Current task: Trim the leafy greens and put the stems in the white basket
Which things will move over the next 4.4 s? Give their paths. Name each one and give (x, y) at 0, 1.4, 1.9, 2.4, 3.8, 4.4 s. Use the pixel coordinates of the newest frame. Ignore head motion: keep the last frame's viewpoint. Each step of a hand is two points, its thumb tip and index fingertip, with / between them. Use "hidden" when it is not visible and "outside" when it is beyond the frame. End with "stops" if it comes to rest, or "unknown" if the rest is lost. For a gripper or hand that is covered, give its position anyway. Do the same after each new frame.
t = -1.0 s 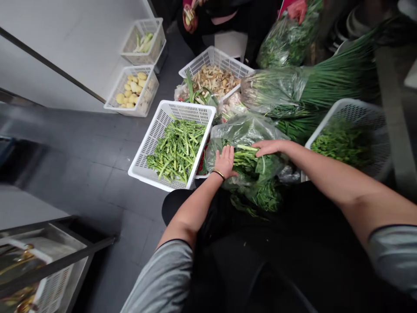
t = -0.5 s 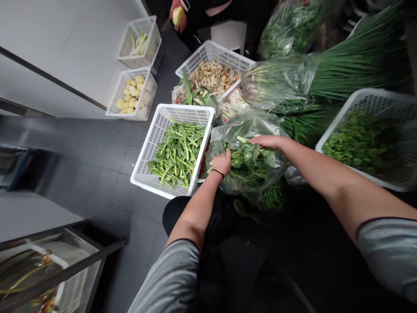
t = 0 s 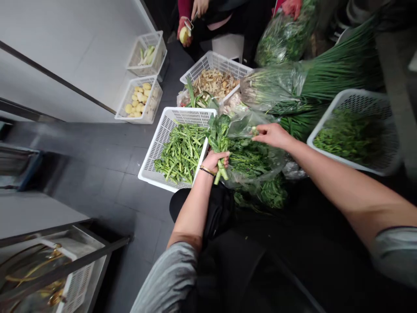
bunch of leafy broccolini: (220, 148) (214, 138) (231, 166) (225, 181) (222, 186) (228, 192)
left hand: (231, 152)/(226, 157) (242, 159)/(236, 157) (245, 185)/(247, 183) (247, 198)/(246, 189) (237, 203)/(240, 199) (228, 192)/(236, 194)
right hand: (252, 138)/(251, 134) (238, 154)/(244, 163) (253, 184)/(246, 176) (245, 175)/(254, 180) (273, 221)/(275, 209) (261, 202)/(251, 193)

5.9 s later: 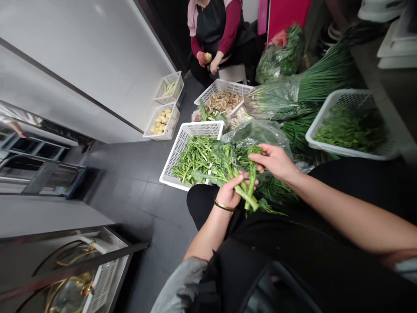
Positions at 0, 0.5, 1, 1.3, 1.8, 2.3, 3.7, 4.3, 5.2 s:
bunch of leafy broccolini: (235, 174) (226, 171) (228, 170) (226, 171) (232, 173) (228, 172) (192, 154) (235, 166) (233, 167)
left hand: (244, 176)/(244, 174) (236, 174)/(235, 173) (240, 175)/(237, 174) (238, 175)/(235, 175) (243, 179)/(242, 178) (248, 179)/(239, 176) (207, 156)/(207, 154) (249, 172)/(253, 174) (242, 174)/(239, 168)
right hand: (249, 156)/(254, 156) (247, 188)/(248, 189) (240, 175)/(250, 179) (248, 195)/(256, 195) (246, 166)/(251, 171) (252, 165)/(262, 171) (269, 152)/(270, 144) (241, 166)/(248, 171) (257, 173)/(259, 175)

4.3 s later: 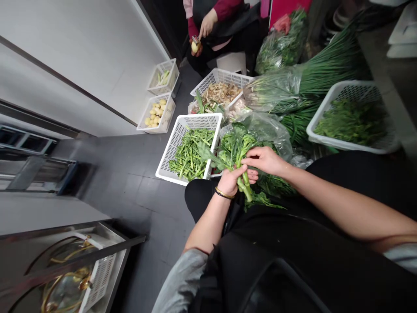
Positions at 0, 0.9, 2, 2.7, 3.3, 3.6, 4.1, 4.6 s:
left hand: (249, 166)/(253, 168) (243, 168)/(239, 161) (246, 170)/(236, 164) (238, 173)/(241, 167) (244, 167)/(239, 159) (253, 173)/(244, 165) (253, 172)/(247, 162) (242, 170)/(242, 166)
right hand: (241, 160)/(248, 164) (258, 167)/(260, 169) (251, 158)/(255, 162) (253, 147)/(258, 154) (248, 185)/(259, 185) (244, 147)/(258, 155) (251, 153)/(259, 156) (249, 157)/(256, 161)

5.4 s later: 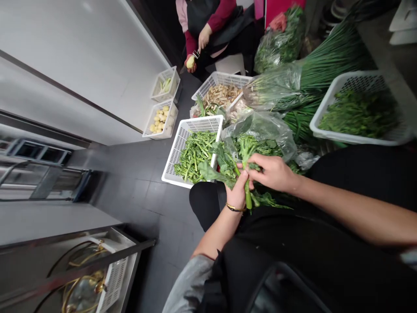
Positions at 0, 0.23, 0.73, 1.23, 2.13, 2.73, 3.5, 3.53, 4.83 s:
bunch of leafy broccolini: (238, 165) (232, 168) (234, 168) (237, 173) (240, 172) (194, 151) (230, 171) (228, 171) (240, 166)
left hand: (246, 169)/(242, 166) (232, 163)/(240, 164) (238, 165)/(243, 167) (241, 168)/(244, 167) (241, 166)/(247, 172) (204, 149)/(209, 149) (238, 167)/(242, 167) (238, 167)/(240, 166) (256, 174)/(252, 164)
right hand: (244, 168)/(248, 169) (257, 174)/(258, 175) (249, 185)/(252, 182) (244, 170)/(253, 170) (250, 169)/(250, 169) (264, 137)/(265, 131) (246, 176)/(248, 177) (247, 183)/(249, 183) (255, 155)/(267, 161)

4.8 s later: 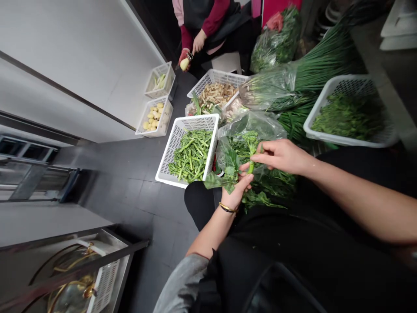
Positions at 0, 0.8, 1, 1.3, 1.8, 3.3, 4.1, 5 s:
bunch of leafy broccolini: (237, 167) (229, 169) (229, 167) (232, 172) (165, 157) (243, 162) (239, 172) (186, 159)
left hand: (253, 175)/(249, 164) (242, 171)/(241, 164) (243, 171)/(240, 163) (245, 175)/(247, 167) (184, 151)/(187, 150) (242, 168)/(243, 166) (237, 166)/(236, 164) (185, 154)/(182, 149)
right hand: (253, 156)/(265, 162) (243, 170)/(251, 174) (251, 166)/(261, 171) (245, 157)/(248, 162) (267, 175)/(261, 168) (241, 160)/(254, 166) (254, 176)/(257, 180) (267, 166)/(264, 163)

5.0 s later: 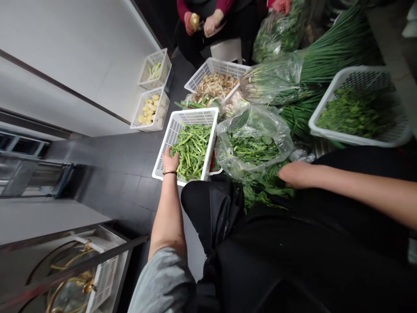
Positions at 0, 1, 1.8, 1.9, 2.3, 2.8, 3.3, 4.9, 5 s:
bunch of leafy broccolini: hidden hidden hidden hidden (254, 143) (237, 117) (207, 137) (226, 156) (216, 155)
leafy broccolini stalk: hidden hidden hidden hidden hidden hidden (245, 136) (252, 167) (252, 138)
left hand: (182, 151)/(178, 145) (250, 182)/(249, 183) (246, 170)/(245, 165) (242, 162)/(240, 151) (254, 150)/(243, 127) (237, 133)/(236, 129) (211, 135)/(214, 139) (232, 154)/(232, 156) (224, 154)/(223, 154)
right hand: (268, 164)/(265, 161) (261, 151)/(266, 141) (266, 137)/(266, 134) (270, 131)/(269, 129) (264, 131)/(256, 129) (254, 141)/(254, 139) (245, 142)/(249, 143) (239, 166)/(239, 161) (248, 159)/(247, 152)

